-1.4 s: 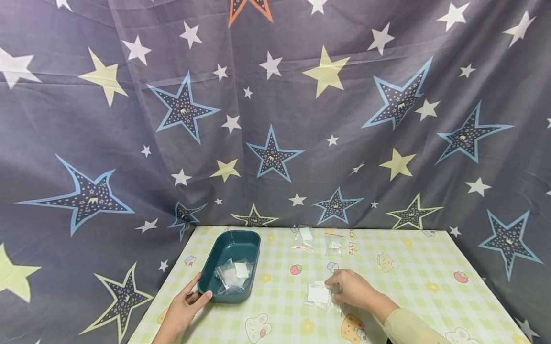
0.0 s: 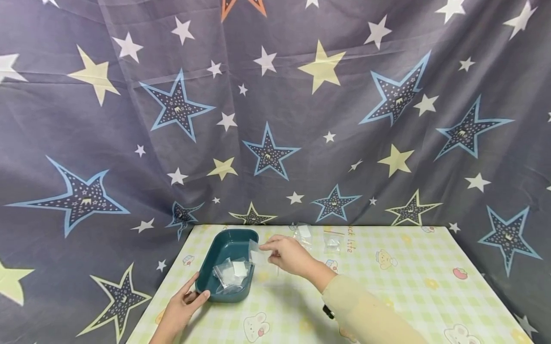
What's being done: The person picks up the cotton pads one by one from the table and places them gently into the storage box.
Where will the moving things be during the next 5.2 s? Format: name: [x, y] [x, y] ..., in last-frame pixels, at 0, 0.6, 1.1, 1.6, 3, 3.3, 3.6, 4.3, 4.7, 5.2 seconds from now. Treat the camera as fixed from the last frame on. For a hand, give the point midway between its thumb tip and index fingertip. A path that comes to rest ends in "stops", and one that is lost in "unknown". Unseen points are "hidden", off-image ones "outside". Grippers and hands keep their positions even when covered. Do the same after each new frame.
cotton pad in clear bag: [263, 256] [228, 268] [225, 273] [220, 269] [223, 273] stops
right hand: [257, 252] [226, 262] [222, 266] [220, 267] [295, 263] [321, 258] [334, 250] [328, 241] [325, 243] [328, 248]

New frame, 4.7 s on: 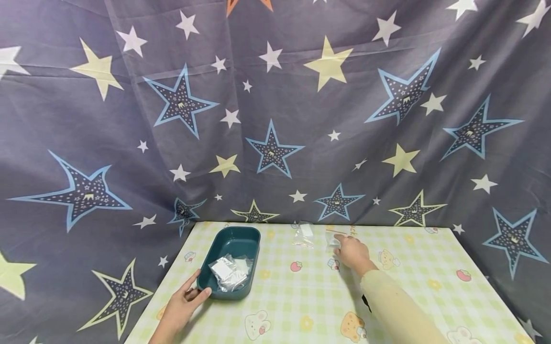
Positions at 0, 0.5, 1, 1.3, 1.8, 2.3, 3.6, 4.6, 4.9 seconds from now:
cotton pad in clear bag: [336, 238] [337, 241] [338, 242] [338, 242] [340, 243] [345, 240] [318, 232] [296, 233] [287, 234]
right hand: [328, 242] [330, 248] [331, 249] [331, 249] [335, 251] [338, 245] [312, 237] [290, 239] [281, 241]

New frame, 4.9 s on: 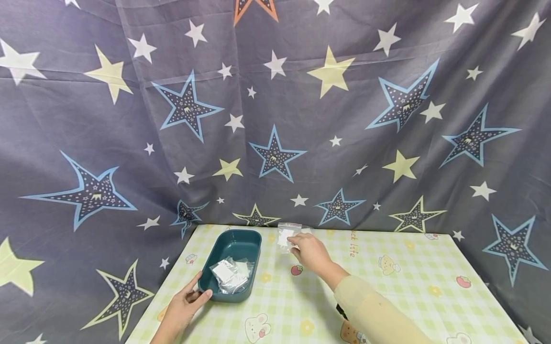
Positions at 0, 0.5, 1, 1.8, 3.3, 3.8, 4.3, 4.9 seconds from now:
cotton pad in clear bag: [288, 237] [271, 241] [244, 247] [237, 264] stops
right hand: [282, 244] [264, 247] [240, 254] [231, 266] [291, 248] [292, 258] [295, 258] [303, 262]

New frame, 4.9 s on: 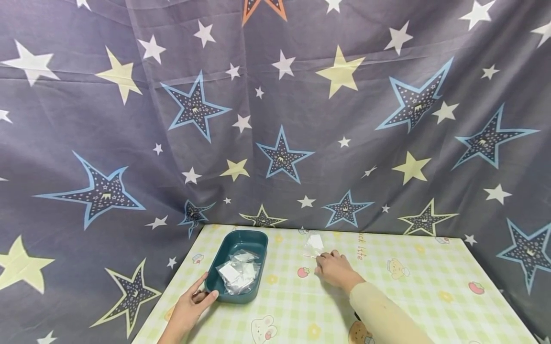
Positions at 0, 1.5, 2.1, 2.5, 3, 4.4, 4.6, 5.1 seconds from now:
cotton pad in clear bag: [315, 245] [336, 284] [332, 287] [330, 287] [328, 285] [267, 244] [259, 244] [244, 267]
right hand: [309, 264] [332, 287] [329, 288] [326, 287] [325, 284] [266, 245] [259, 247] [246, 259]

